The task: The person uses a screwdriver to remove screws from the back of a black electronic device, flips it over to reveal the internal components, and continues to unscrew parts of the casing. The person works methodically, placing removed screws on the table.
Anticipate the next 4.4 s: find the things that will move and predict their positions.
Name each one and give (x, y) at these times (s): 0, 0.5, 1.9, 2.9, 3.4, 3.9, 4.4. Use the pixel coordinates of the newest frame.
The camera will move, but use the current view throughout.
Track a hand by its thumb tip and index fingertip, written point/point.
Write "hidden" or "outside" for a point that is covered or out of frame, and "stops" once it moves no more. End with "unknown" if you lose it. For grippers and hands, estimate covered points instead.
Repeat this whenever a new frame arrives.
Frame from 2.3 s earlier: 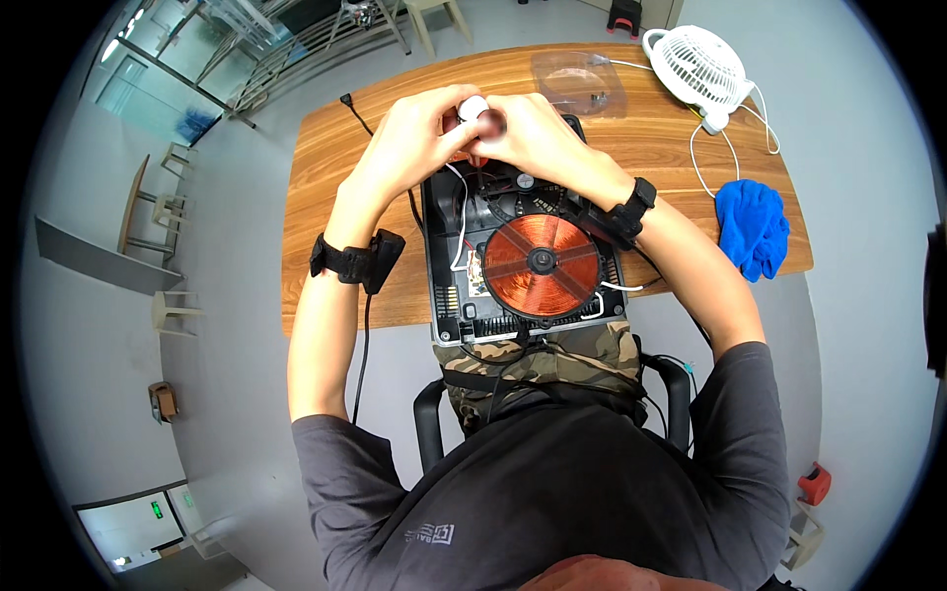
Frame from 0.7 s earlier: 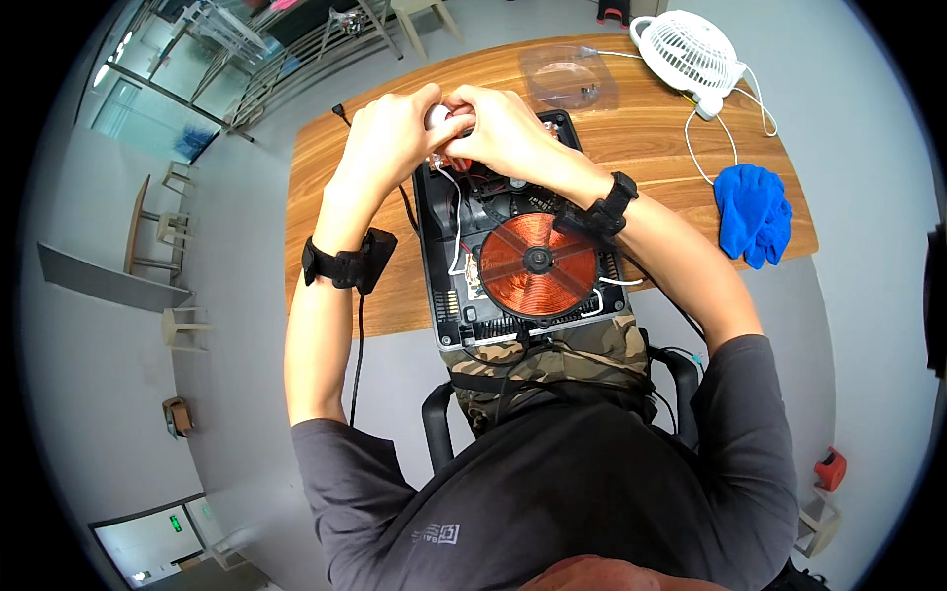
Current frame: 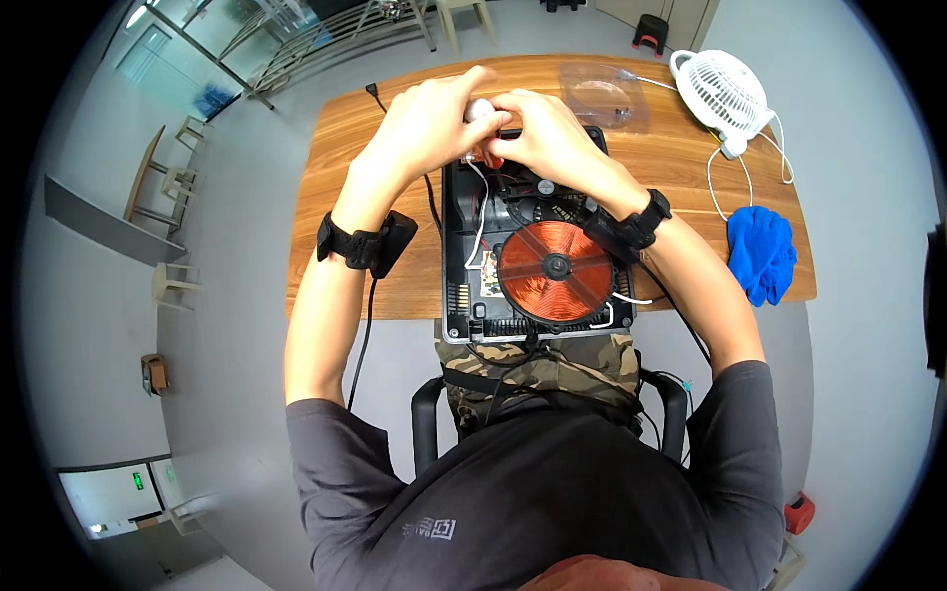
right hand: (487, 144)/(488, 118) (487, 133)/(507, 117) (487, 141)/(500, 114) (485, 152)/(492, 131) stops

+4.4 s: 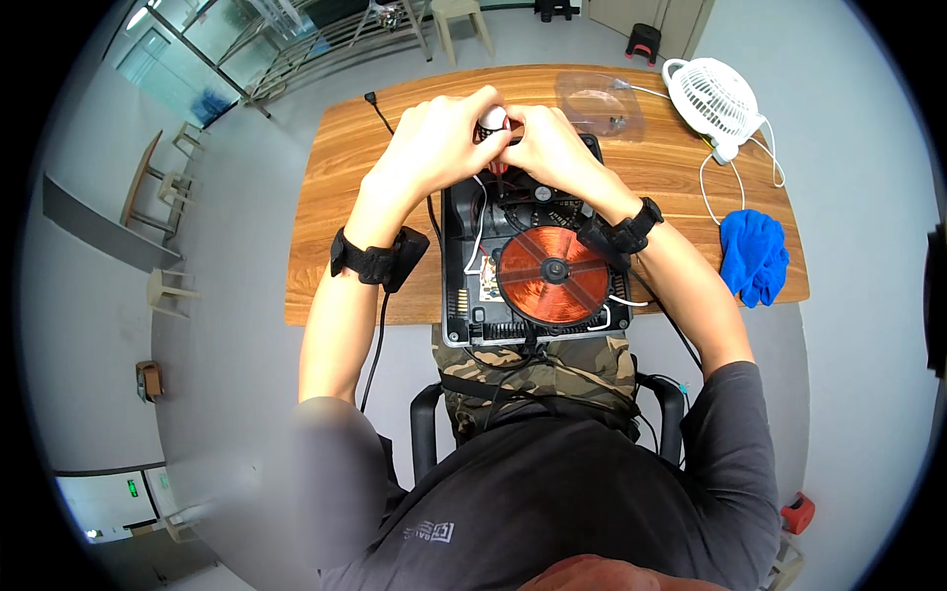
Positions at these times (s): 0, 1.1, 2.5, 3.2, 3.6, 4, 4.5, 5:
screwdriver with red, black and white handle: (494, 133) (484, 133) (521, 128) (664, 141) (709, 164) (699, 163) (645, 140) (606, 108)
small metal screw: hidden hidden (503, 193) (622, 215) (626, 217) (629, 219) stops
left hand: (511, 132)/(485, 113) (510, 132)/(469, 115) (495, 197)/(492, 189) (609, 216)/(607, 208) (624, 232)/(622, 220) (623, 230)/(621, 220) (518, 187)/(517, 175) (524, 210)/(526, 186)
right hand: (490, 151)/(498, 138) (483, 155)/(490, 130) (505, 140)/(524, 118) (653, 144)/(666, 136) (702, 164)/(709, 165) (690, 161)/(702, 162) (632, 143)/(645, 129) (592, 111)/(608, 94)

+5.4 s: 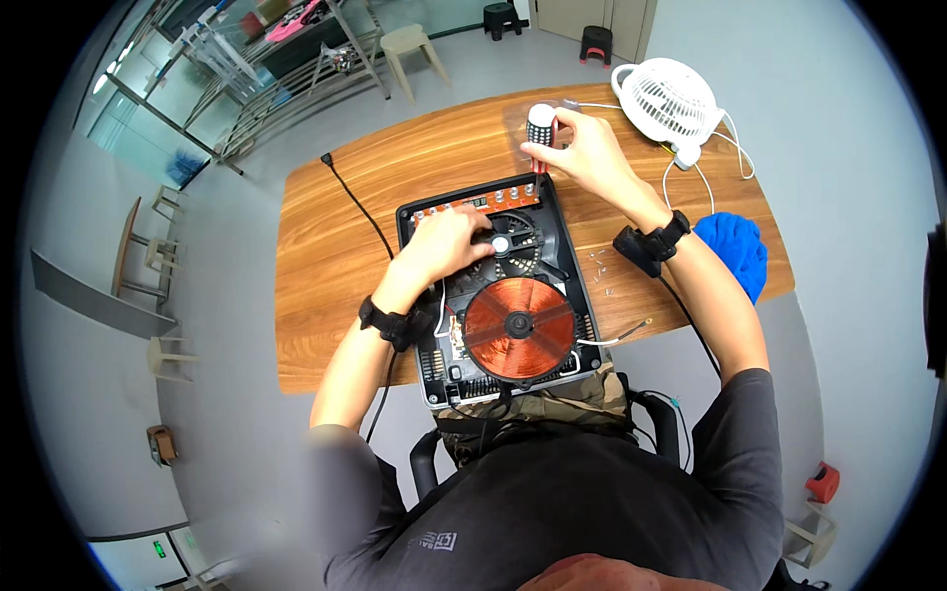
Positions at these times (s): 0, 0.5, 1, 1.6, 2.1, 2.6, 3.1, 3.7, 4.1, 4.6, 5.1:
left hand: (488, 247)/(484, 228) (521, 144)/(520, 123) (539, 128)/(545, 102) (543, 130)/(538, 109) (551, 133)/(534, 112) (549, 130)/(533, 112) (547, 132)/(516, 118) (561, 128)/(541, 120) (551, 126)/(543, 115) (553, 130)/(524, 120) (559, 128)/(530, 119)

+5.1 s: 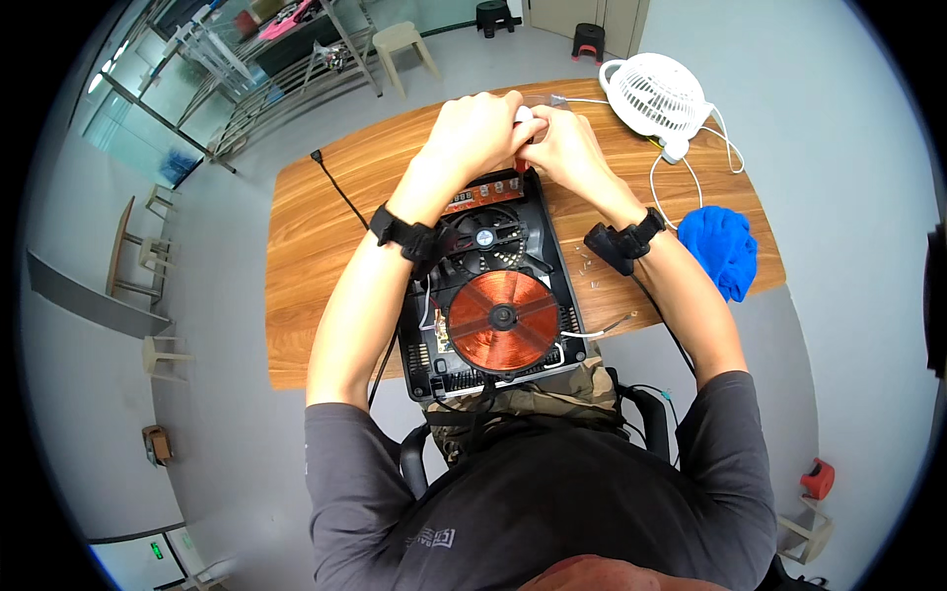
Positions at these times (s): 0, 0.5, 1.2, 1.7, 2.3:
left hand: (542, 122)/(513, 113) (542, 124)/(508, 117) (540, 125)/(495, 118) (536, 121)/(494, 120) (535, 122)/(501, 115)

